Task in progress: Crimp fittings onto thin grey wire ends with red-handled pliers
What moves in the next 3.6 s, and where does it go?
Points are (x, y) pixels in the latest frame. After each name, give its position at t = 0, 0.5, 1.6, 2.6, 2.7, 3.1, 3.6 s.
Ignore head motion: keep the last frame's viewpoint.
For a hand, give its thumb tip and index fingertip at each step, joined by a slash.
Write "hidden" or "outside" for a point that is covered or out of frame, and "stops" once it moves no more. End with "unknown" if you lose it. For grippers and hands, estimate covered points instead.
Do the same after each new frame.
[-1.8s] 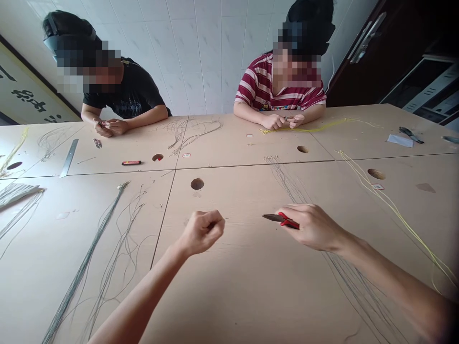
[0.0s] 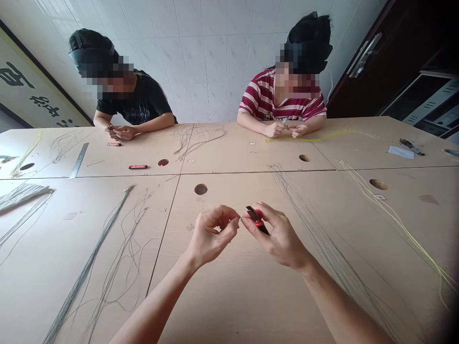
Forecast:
red-handled pliers: (257, 220) (262, 216) (286, 193) (276, 206) stops
thin grey wire: hidden (241, 217) (224, 290) (232, 275) (232, 275) (232, 277) (232, 279)
left hand: (236, 220)/(238, 224) (230, 212)/(233, 209) (199, 250)/(205, 242) (253, 206)/(254, 215) (252, 206)/(255, 215) (252, 208)/(255, 213) (250, 205)/(256, 209)
right hand: (244, 220)/(253, 227) (248, 215)/(255, 223) (270, 195)/(273, 203) (259, 207)/(261, 214) stops

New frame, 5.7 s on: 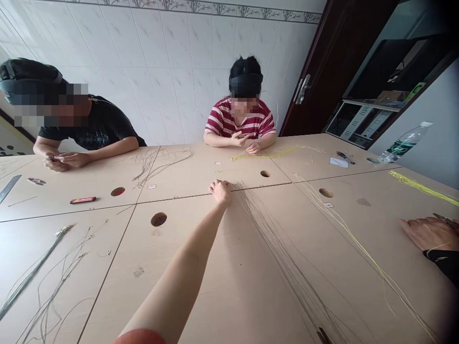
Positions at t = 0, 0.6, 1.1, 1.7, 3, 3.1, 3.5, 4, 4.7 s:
red-handled pliers: hidden hidden hidden (252, 291) (153, 308) (143, 308) (152, 295) (156, 275) (181, 195)
thin grey wire: hidden hidden hidden hidden hidden hidden hidden (79, 292) (81, 279)
left hand: (229, 184)/(225, 181) (228, 183)/(224, 180) (226, 262)/(228, 231) (192, 343)/(204, 322) (120, 263)/(122, 279) (125, 269)/(125, 290) (137, 288)/(150, 275) (100, 302)/(65, 302) (106, 300)/(67, 301)

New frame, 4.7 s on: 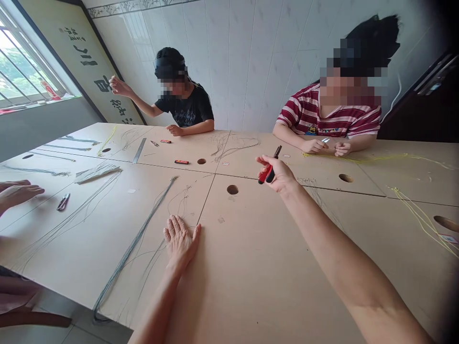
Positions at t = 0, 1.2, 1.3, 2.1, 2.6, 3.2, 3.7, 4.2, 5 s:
red-handled pliers: (269, 169) (369, 134) (395, 125) (285, 213) (287, 209) (298, 206) (303, 209) (304, 210) (308, 206)
thin grey wire: (194, 205) (191, 206) (189, 208) (269, 226) (273, 223) (280, 219) (285, 221) stops
left hand: (198, 225)/(177, 217) (195, 226)/(174, 215) (184, 233)/(165, 219) unknown

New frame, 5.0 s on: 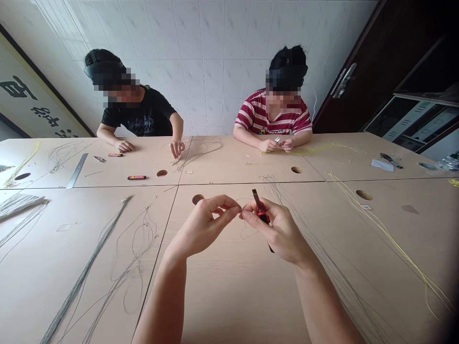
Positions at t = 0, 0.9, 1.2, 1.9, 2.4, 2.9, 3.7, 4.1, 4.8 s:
left hand: (239, 208)/(242, 215) (239, 209)/(241, 218) (238, 208)/(240, 217) (237, 207)/(238, 200) (239, 210)/(237, 202) (238, 212)/(238, 208) (241, 211)/(242, 203) (236, 207)/(238, 201) (240, 210)/(242, 202)

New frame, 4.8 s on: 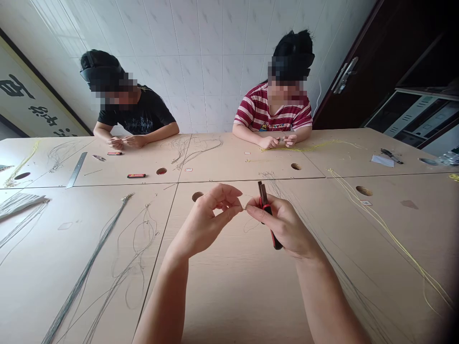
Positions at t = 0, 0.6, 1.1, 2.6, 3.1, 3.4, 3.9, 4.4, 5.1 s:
left hand: (239, 206)/(241, 198) (238, 204)/(237, 198) (238, 205)/(238, 196) (237, 202)/(237, 209) (239, 201)/(242, 207) (242, 203)/(248, 207) (240, 207)/(245, 212) (236, 199)/(243, 198) (248, 203)/(243, 211)
right hand: (248, 206)/(250, 213) (247, 209)/(247, 207) (246, 208)/(250, 216) (252, 204)/(249, 202) (247, 205)/(245, 207) (248, 203)/(253, 214) (250, 201)/(251, 210) (252, 201)/(254, 209) (252, 202)/(255, 212)

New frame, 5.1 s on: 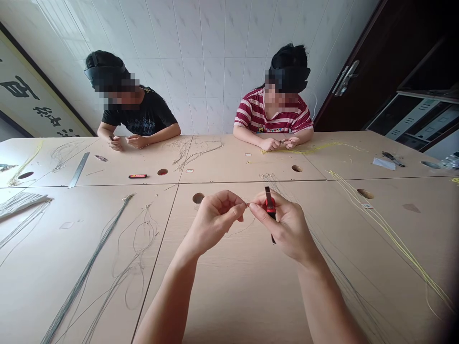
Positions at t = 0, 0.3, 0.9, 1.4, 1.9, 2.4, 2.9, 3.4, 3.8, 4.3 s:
red-handled pliers: (270, 208) (269, 209) (265, 207) (263, 207) (260, 210) (258, 212) (260, 211) (261, 209) (265, 206) (261, 208)
thin grey wire: (247, 225) (246, 226) (243, 229) (235, 238) stops
left hand: (248, 204)/(243, 213) (244, 202)/(240, 212) (243, 202)/(240, 212) (238, 200)/(238, 209) (239, 203)/(240, 211) (238, 202)/(240, 210) (240, 203)/(240, 211) (241, 201)/(245, 206) (240, 198)/(239, 203) (242, 199)/(239, 205)

